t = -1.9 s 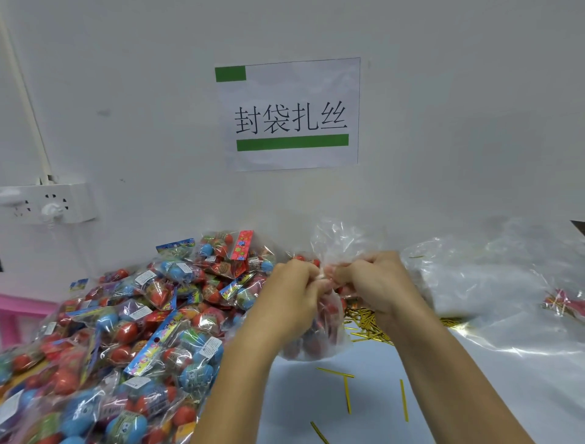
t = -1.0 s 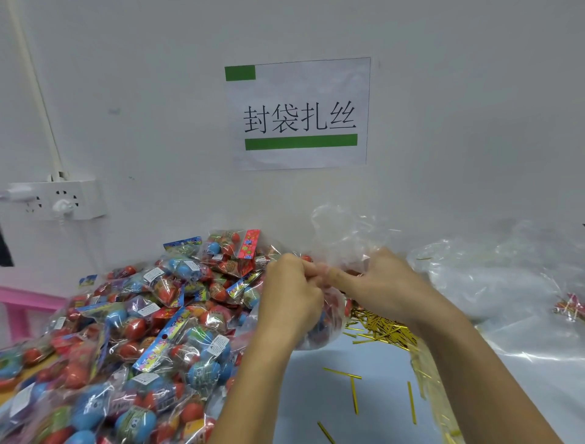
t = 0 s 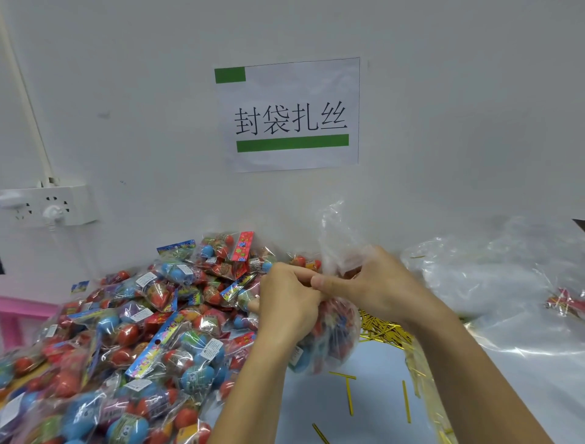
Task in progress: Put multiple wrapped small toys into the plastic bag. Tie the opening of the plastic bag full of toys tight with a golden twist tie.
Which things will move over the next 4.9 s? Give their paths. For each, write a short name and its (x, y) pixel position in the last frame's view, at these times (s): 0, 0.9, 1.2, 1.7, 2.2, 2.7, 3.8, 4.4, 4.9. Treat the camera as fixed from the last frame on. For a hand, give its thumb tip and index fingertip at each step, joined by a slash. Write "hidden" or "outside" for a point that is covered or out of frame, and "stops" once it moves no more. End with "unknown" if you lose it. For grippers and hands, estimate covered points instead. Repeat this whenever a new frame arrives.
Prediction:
clear plastic bag filled with toys: (329, 328) (346, 317) (334, 309) (363, 295) (354, 292) (347, 311) (347, 330) (319, 333) (289, 355)
left hand: (328, 286)/(338, 284) (338, 300)/(336, 273) (302, 268)/(331, 281) (298, 249)/(322, 257) (336, 277)/(334, 256) (312, 281)/(323, 293) (346, 302)/(355, 296) (306, 282)/(321, 287) (261, 302)/(277, 300)
right hand: (310, 278)/(324, 288) (343, 252)/(345, 258) (343, 246)/(340, 250) (370, 225)/(373, 244) (361, 229)/(370, 246) (347, 252)/(368, 278) (330, 277)/(335, 275) (329, 280)/(325, 263) (333, 308)/(322, 311)

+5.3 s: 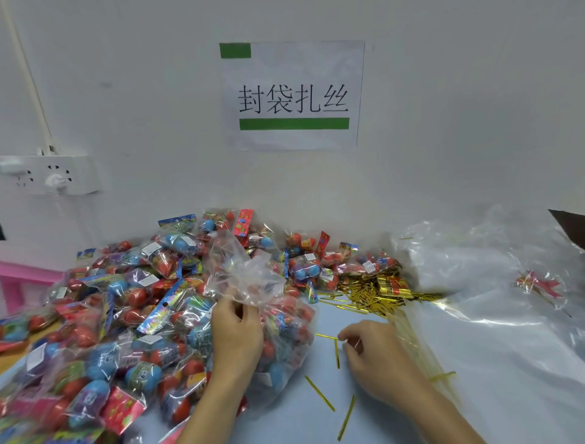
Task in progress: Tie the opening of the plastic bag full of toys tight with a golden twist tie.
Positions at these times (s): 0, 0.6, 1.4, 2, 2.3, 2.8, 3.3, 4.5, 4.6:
clear plastic bag filled with toys: (279, 334) (288, 344) (285, 345) (294, 362) (294, 364) (295, 364) (295, 366) (292, 378) (294, 379)
golden twist tie: (337, 353) (337, 350) (346, 309) (314, 312) (298, 314) (293, 319) (298, 324) hidden hidden
left hand: (249, 289)/(256, 311) (267, 300)/(276, 313) (265, 302)/(273, 303) (293, 305)/(302, 308) (297, 304)/(308, 306) (288, 306)/(298, 313) (293, 309)/(301, 321) (301, 320)/(313, 320) (298, 314)/(307, 308)
right hand: (344, 335)/(333, 332) (334, 352)/(340, 371) (352, 307)/(348, 308) (307, 307)/(300, 307) (300, 312)/(293, 315) (311, 307)/(289, 319) (302, 320)/(293, 321) (291, 327)/(284, 319) (297, 322)/(297, 329)

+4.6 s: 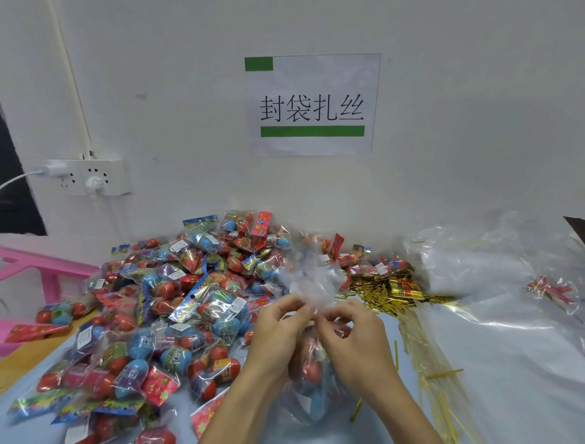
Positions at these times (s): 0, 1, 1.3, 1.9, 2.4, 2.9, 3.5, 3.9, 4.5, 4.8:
golden twist tie: hidden (323, 318) (322, 318) (325, 311) (326, 307) (322, 307) (324, 305) (328, 311) stops
left hand: (315, 308)/(323, 303) (314, 317)/(327, 315) (309, 315)/(326, 309) (319, 309)/(322, 311) (324, 297)/(333, 312) (318, 303)/(337, 306) (322, 310)/(335, 304) (326, 312)/(342, 296) (325, 310)/(330, 315) (329, 316)/(328, 317)
right hand: (314, 315)/(313, 321) (324, 318)/(323, 334) (322, 319)/(321, 334) (329, 312)/(328, 324) (327, 310)/(327, 315) (322, 311)/(324, 321) (327, 310)/(328, 315) stops

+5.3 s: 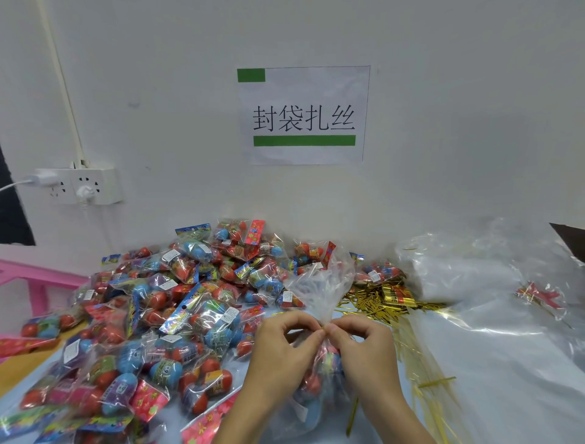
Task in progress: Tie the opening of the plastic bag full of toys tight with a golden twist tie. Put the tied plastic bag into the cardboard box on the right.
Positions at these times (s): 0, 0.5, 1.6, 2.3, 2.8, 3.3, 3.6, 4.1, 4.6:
clear plastic bag filled with toys: (316, 375) (327, 364) (309, 324) (308, 303) (296, 320) (322, 331) (345, 329) (545, 282) outside
golden twist tie: (324, 327) (330, 318) hidden (333, 270) hidden hidden hidden hidden hidden
left hand: (321, 332)/(325, 334) (330, 327)/(336, 307) (317, 324)/(300, 298) (299, 314)/(290, 299) (264, 295)/(305, 301) (272, 307)/(321, 318) (293, 315)/(329, 321) (321, 338)/(334, 355) (324, 345)/(328, 360)
right hand: (325, 328)/(323, 333) (330, 318)/(327, 323) (334, 306)/(327, 295) (329, 312)/(340, 289) (327, 315)/(326, 295) (337, 324)/(341, 303) (367, 305)/(371, 329) outside/(560, 301) outside

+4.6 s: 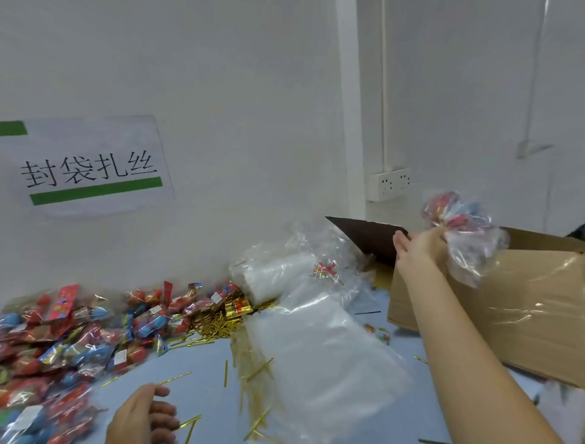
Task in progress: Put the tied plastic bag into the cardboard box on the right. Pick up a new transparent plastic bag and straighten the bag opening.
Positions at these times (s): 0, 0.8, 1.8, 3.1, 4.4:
empty transparent plastic bag: (324, 366) (322, 374) (221, 372) (162, 422) (147, 432)
left hand: (160, 389)/(168, 401) (161, 394)/(173, 404) (155, 384)/(150, 369) (128, 390)/(125, 378) (114, 390)/(112, 389)
right hand: (441, 229)/(415, 235) (276, 347)/(282, 325) (174, 360)/(170, 365) (156, 405)/(142, 381) (158, 401)/(147, 381)

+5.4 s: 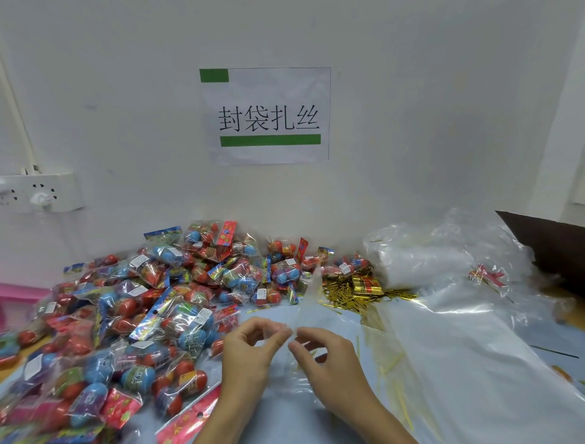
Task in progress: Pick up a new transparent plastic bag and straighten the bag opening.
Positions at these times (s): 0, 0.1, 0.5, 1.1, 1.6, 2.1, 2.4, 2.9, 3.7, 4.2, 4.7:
empty transparent plastic bag: (306, 357) (306, 362) (320, 338) (325, 327) (301, 330) (301, 333) (299, 324) (303, 329) (304, 333) (304, 339) (304, 346)
left hand: (290, 333)/(281, 338) (300, 334)/(290, 341) (300, 340)/(292, 341) (279, 343)/(273, 320) (292, 338)/(284, 345) (294, 348)/(278, 353) (250, 327)/(250, 331) (295, 346)/(293, 330) (298, 346)/(296, 336) (276, 322)/(274, 318) (259, 356)/(264, 354)
right hand: (289, 341)/(288, 333) (289, 343)/(284, 340) (308, 337)/(304, 340) (325, 338)/(312, 338) (297, 336)/(296, 325) (308, 345)/(303, 348) (345, 323)/(339, 320) (301, 346)/(316, 347) (306, 343)/(313, 334) (337, 332)/(335, 315) (336, 327)/(346, 332)

